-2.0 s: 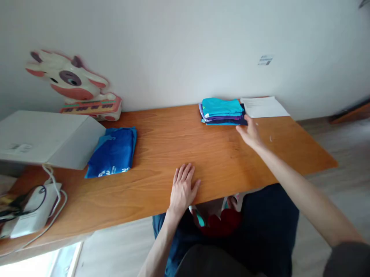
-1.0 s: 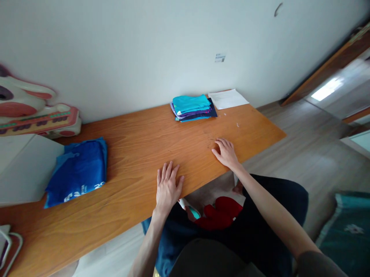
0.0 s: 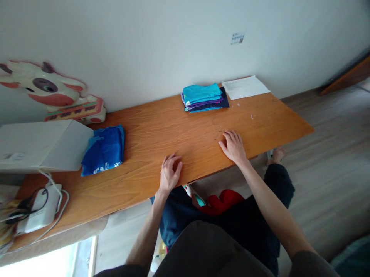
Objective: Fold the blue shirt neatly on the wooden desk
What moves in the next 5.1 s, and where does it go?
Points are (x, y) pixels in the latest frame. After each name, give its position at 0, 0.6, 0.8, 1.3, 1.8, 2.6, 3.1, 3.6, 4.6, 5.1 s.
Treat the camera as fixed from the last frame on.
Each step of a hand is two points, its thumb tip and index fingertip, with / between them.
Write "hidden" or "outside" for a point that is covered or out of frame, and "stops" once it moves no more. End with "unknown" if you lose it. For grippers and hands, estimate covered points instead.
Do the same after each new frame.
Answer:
blue marathon T-shirt: (104, 150) (104, 150) (104, 150) (104, 150) (104, 150) (104, 150) (104, 148) (158, 163) (191, 158) (192, 161)
left hand: (182, 163)/(182, 158) (182, 163)/(183, 159) (182, 162)/(182, 158) (182, 163)/(183, 159) (171, 161)/(173, 159) (139, 162)/(136, 155) (112, 158)/(111, 156) (178, 164)/(180, 155) (194, 167)/(205, 166) (159, 182)/(164, 173)
right hand: (222, 142)/(223, 134) (222, 142)/(224, 134) (221, 142)/(223, 134) (221, 142)/(223, 134) (221, 143)/(223, 134) (222, 145)/(224, 132) (221, 145)/(224, 133) (222, 144)/(225, 134) (219, 167)/(217, 159) (175, 174)/(175, 173)

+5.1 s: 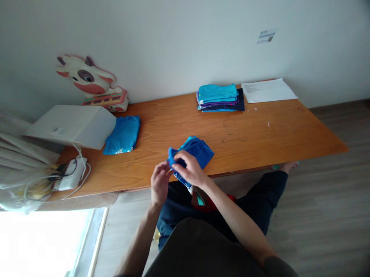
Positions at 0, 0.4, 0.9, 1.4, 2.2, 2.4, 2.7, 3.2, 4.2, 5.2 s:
blue marathon T-shirt: (194, 158) (165, 166) (193, 152) (199, 149) (182, 141) (186, 164) (186, 159) (186, 159) (187, 173) (187, 166)
left hand: (161, 172)/(167, 165) (131, 177)/(128, 172) (162, 153)/(159, 148) (173, 139)/(170, 138) (125, 147)/(121, 148) (141, 173)/(137, 173) (157, 161)/(153, 157) (144, 150)/(143, 152) (115, 181)/(114, 178) (137, 157)/(128, 152)
right hand: (175, 167)/(175, 166) (181, 158)/(181, 148) (223, 139)/(225, 130) (232, 137)/(233, 134) (233, 132)/(230, 130) (234, 169)/(232, 169) (224, 164)/(224, 157) (220, 156)/(217, 151) (249, 155)/(250, 150) (242, 138)/(245, 136)

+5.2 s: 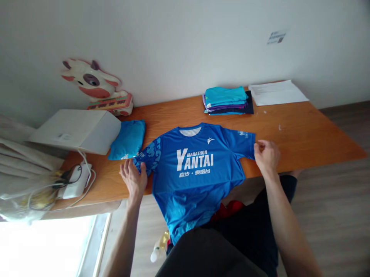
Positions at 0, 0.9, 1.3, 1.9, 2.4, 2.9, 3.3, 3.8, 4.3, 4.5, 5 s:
blue marathon T-shirt: (195, 173) (196, 176) (195, 176) (194, 174) (194, 176) (194, 177) (196, 180) (193, 168) (194, 165) (193, 165) (190, 169)
left hand: (144, 164)/(134, 159) (143, 158)/(137, 153) (165, 150)/(163, 142) (169, 149)/(163, 141) (166, 210)/(163, 211) (163, 223)/(166, 225) (179, 226)/(173, 213) (135, 179)/(132, 167) (145, 174)/(139, 166) (141, 176)/(140, 172) (127, 186)/(122, 185)
right hand: (255, 144)/(257, 141) (244, 138)/(242, 137) (219, 137)/(215, 128) (215, 143)/(217, 132) (240, 198)/(239, 194) (225, 197)/(225, 198) (244, 208)/(245, 191) (250, 161)/(254, 143) (255, 150)/(255, 145) (257, 152)/(257, 148) (257, 159)/(258, 156)

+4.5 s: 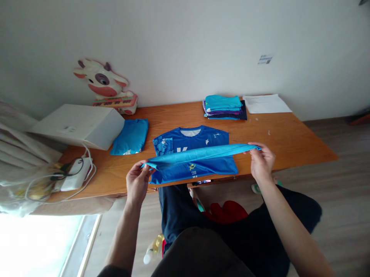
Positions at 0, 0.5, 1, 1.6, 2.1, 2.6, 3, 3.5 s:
blue marathon T-shirt: (194, 159) (192, 162) (193, 156) (194, 158) (193, 181) (193, 162) (194, 156) (195, 156)
left hand: (149, 165)/(146, 162) (135, 173)/(130, 173) (137, 173)/(133, 181) (141, 177)/(139, 175) (109, 215)/(107, 216) (143, 150)/(140, 143) (164, 139)/(161, 129) unknown
right hand: (250, 148)/(250, 144) (250, 154)/(251, 152) (237, 151)/(235, 141) (242, 155)/(242, 155) unknown

